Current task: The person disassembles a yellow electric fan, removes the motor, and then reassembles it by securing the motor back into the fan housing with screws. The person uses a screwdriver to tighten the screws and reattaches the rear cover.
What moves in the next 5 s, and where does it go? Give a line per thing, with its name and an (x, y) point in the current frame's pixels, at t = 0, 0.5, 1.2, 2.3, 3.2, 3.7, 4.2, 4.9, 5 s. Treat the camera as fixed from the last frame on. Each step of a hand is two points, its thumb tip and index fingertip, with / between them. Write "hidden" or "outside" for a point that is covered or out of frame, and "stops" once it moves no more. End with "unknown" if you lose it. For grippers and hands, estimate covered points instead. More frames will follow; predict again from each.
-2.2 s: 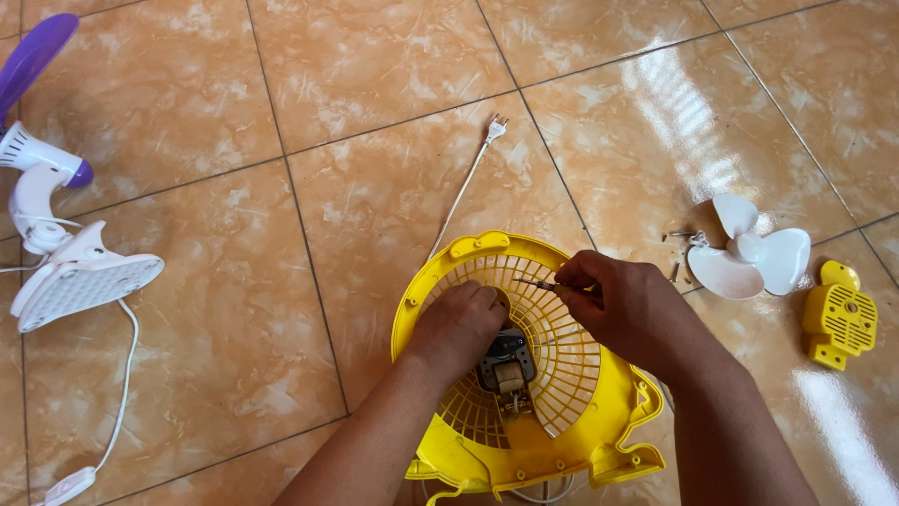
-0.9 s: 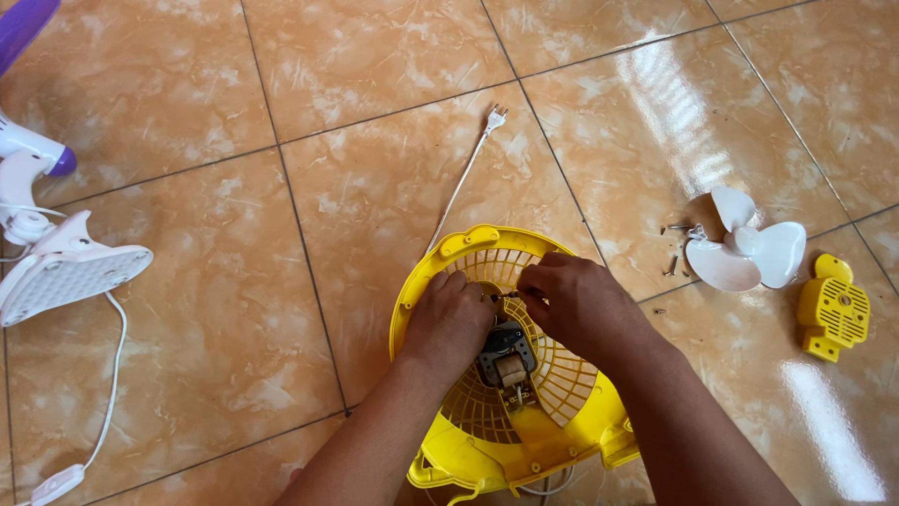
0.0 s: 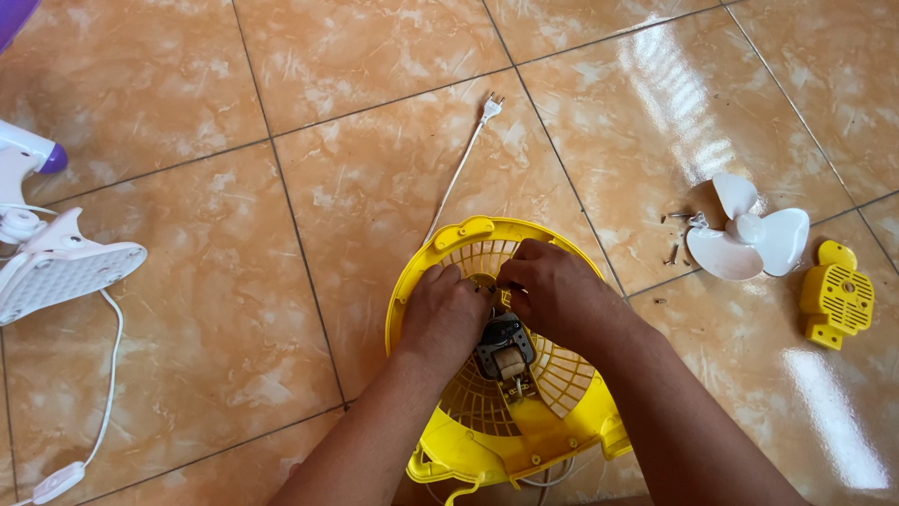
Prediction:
small screwdriver: (507, 288) (508, 291) hidden (517, 278) (534, 251) (533, 248) (535, 250) (550, 246) (553, 244)
left hand: (475, 308)/(478, 311) (477, 306)/(480, 300) (473, 308)/(479, 307) (495, 292)/(496, 271) (490, 249)/(503, 251) (491, 250)/(502, 251) (490, 252)/(502, 259) (490, 258)/(504, 252) (487, 256)/(497, 243)
right hand: (512, 297)/(507, 286) (518, 299)/(517, 288) (512, 317)/(507, 306) (531, 289)/(527, 273) (551, 264)/(549, 247) (552, 264)/(552, 248) (560, 265)/(544, 248) (565, 254)/(569, 233) (570, 254)/(575, 231)

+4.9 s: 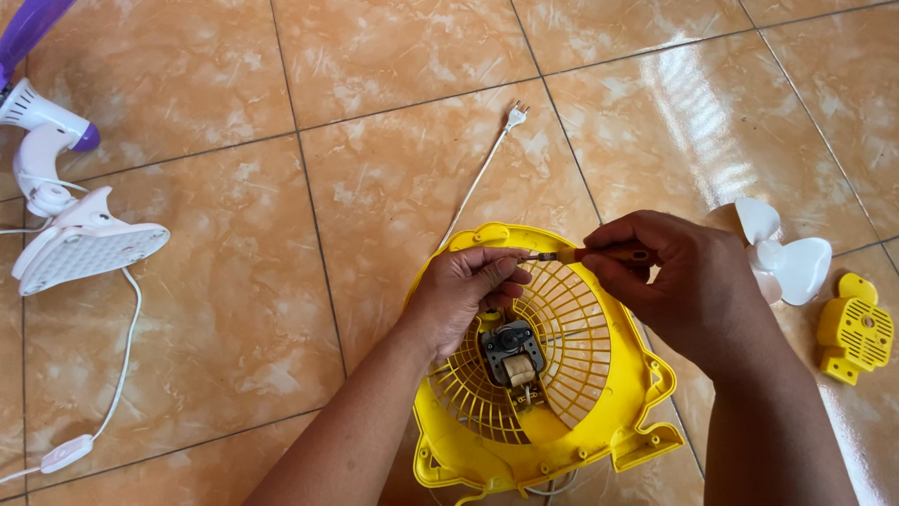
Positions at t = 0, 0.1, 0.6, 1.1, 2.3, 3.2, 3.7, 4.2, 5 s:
small screwdriver: (573, 256) (576, 255) (593, 256) (600, 254) (603, 255) (572, 274) (536, 286) (528, 288) (525, 287)
small metal screw: (525, 257) (524, 258) (538, 259) (545, 257) (549, 257) (533, 282) hidden hidden hidden
left hand: (509, 264)/(524, 259) (507, 261)/(518, 250) (496, 311)/(498, 312) (486, 311)/(495, 304) (500, 311)/(501, 308) (492, 300)/(498, 297) (488, 304)/(491, 301) stops
right hand: (589, 266)/(593, 245) (594, 265)/(600, 243) (608, 268)/(612, 248) (607, 266)/(610, 246) (608, 266)/(612, 247) (577, 282)/(584, 269) (538, 292)/(543, 279) (532, 295)/(539, 284) (527, 294)/(532, 283)

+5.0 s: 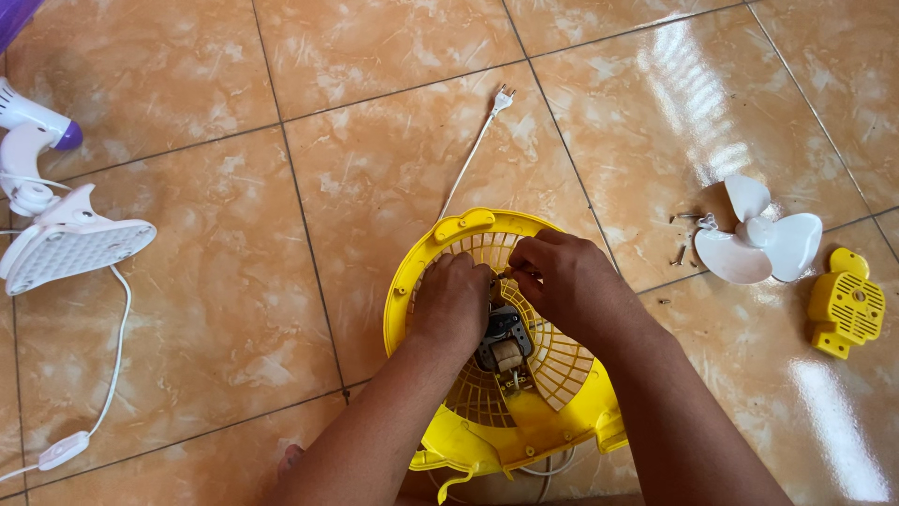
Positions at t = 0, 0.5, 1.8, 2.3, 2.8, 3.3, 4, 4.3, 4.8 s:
left hand: (477, 290)/(480, 289) (484, 289)/(482, 289) (497, 290)/(479, 292) (495, 289)/(480, 292) (475, 289)/(478, 285) (477, 291)/(477, 291) (478, 278)/(460, 269) stops
right hand: (513, 279)/(517, 268) (511, 281)/(514, 272) (527, 278)/(529, 264) (528, 277)/(530, 263) (533, 271)/(535, 255) (519, 275)/(521, 249) (505, 279)/(506, 252) (501, 279)/(502, 255) (497, 277)/(506, 258)

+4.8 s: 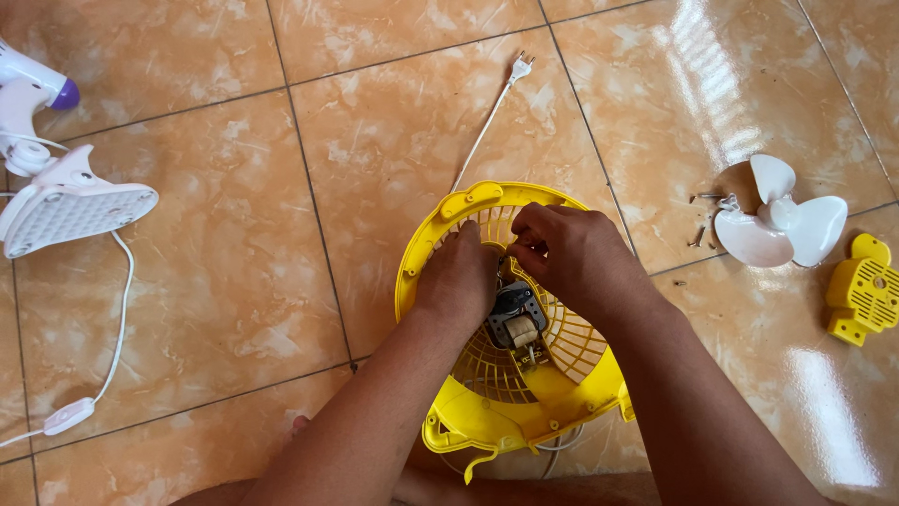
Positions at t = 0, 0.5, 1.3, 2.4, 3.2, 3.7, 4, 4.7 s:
left hand: (496, 256)/(476, 245) (493, 265)/(490, 266) (496, 263)/(488, 261) (495, 256)/(479, 247) (498, 254)/(480, 244) (501, 261)/(481, 246) (497, 257)/(481, 246) (498, 267)/(484, 255)

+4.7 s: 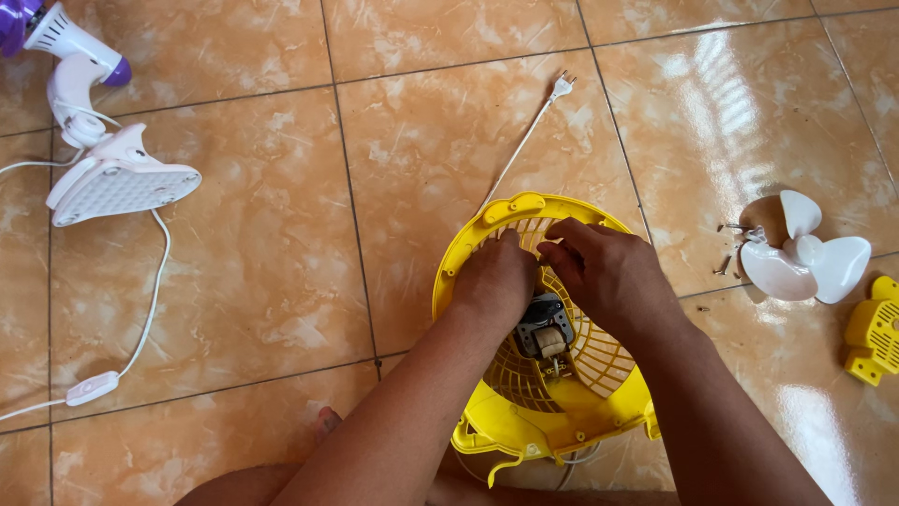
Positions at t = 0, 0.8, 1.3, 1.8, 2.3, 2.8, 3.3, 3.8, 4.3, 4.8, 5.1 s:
small screwdriver: (544, 260) (544, 263) (546, 262) (555, 263) (550, 263) (555, 255) (562, 251) (559, 255) (558, 265) stops
left hand: (529, 275)/(516, 262) (530, 271)/(522, 266) (536, 269)/(521, 260) (528, 281)/(521, 261) (543, 261)/(520, 254) (534, 265)/(522, 257) (520, 274)/(518, 269) (521, 277)/(518, 269) (530, 282)/(525, 275) (554, 270)/(547, 252) (554, 278)/(564, 258)
right hand: (541, 253)/(553, 245) (546, 250)/(543, 236) (549, 253)/(560, 258) (546, 245)/(570, 241) (544, 252)/(548, 250) (544, 269)/(543, 250) (565, 257)/(557, 238) (560, 253)/(556, 241) (557, 235)/(568, 263) (562, 253)/(572, 238) (550, 251)/(597, 257)

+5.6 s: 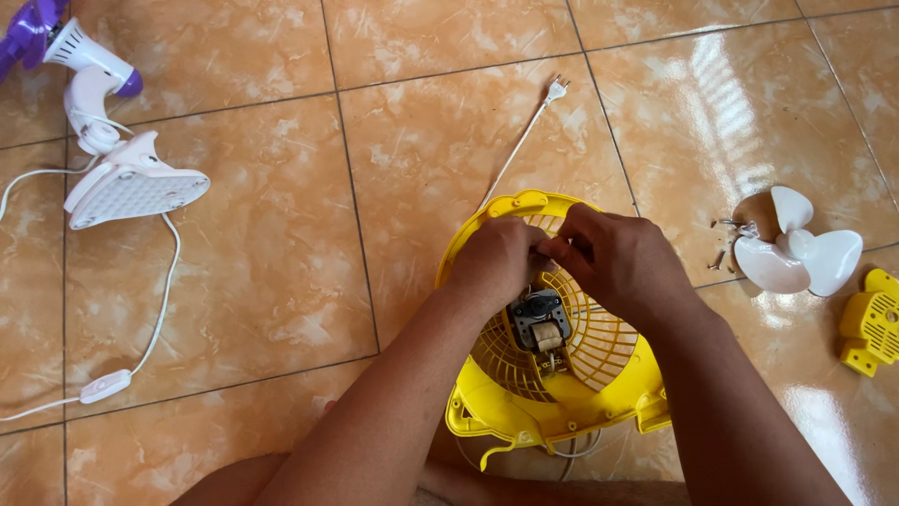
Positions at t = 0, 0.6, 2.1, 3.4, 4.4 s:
small screwdriver: (548, 250) (547, 254) (542, 257) (541, 258) (698, 216)
left hand: (549, 266)/(550, 252) (503, 258)/(513, 257) (508, 237)/(545, 183) (500, 253)/(517, 222) (491, 249)/(508, 218)
right hand: (541, 246)/(574, 242) (553, 248)/(556, 226) (543, 249)/(573, 256) (562, 265)/(549, 258) (708, 231)/(707, 228)

